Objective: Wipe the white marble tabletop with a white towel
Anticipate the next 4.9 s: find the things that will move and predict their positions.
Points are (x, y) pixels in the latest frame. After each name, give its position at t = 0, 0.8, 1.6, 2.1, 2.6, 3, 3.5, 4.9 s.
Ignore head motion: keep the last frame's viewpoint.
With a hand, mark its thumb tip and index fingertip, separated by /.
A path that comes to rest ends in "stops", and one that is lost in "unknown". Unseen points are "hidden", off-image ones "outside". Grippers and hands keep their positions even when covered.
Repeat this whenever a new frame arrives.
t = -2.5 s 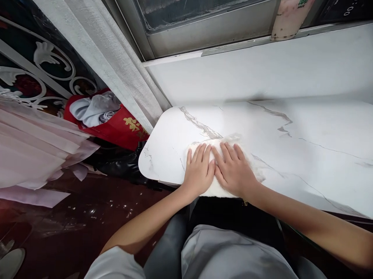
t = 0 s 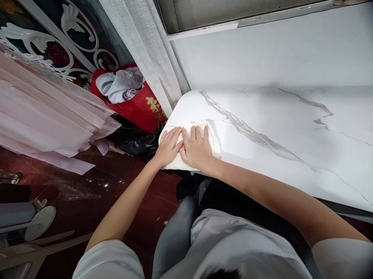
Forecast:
white towel: (189, 145) (202, 98) (214, 112) (241, 153) (244, 127) (249, 98) (251, 100) (299, 108)
left hand: (181, 140)/(183, 130) (198, 92)/(200, 87) (207, 107)/(208, 101) (235, 143)/(233, 131) (243, 116)/(242, 109) (246, 87)/(247, 85) (249, 90)/(249, 86) (300, 97)/(297, 91)
right hand: (181, 146)/(184, 129) (200, 93)/(200, 88) (209, 109)/(209, 100) (238, 149)/(235, 132) (244, 120)/(243, 108) (247, 93)/(244, 86) (252, 94)/(249, 86) (299, 101)/(295, 91)

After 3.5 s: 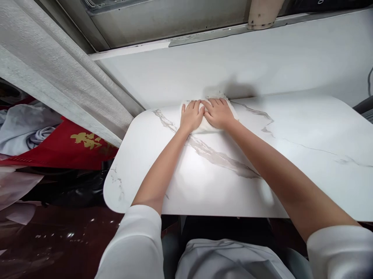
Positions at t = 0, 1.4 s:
white towel: (207, 115) (249, 118)
left hand: (201, 106)/(202, 101) (246, 109)/(243, 103)
right hand: (205, 110)/(202, 102) (247, 113)/(241, 102)

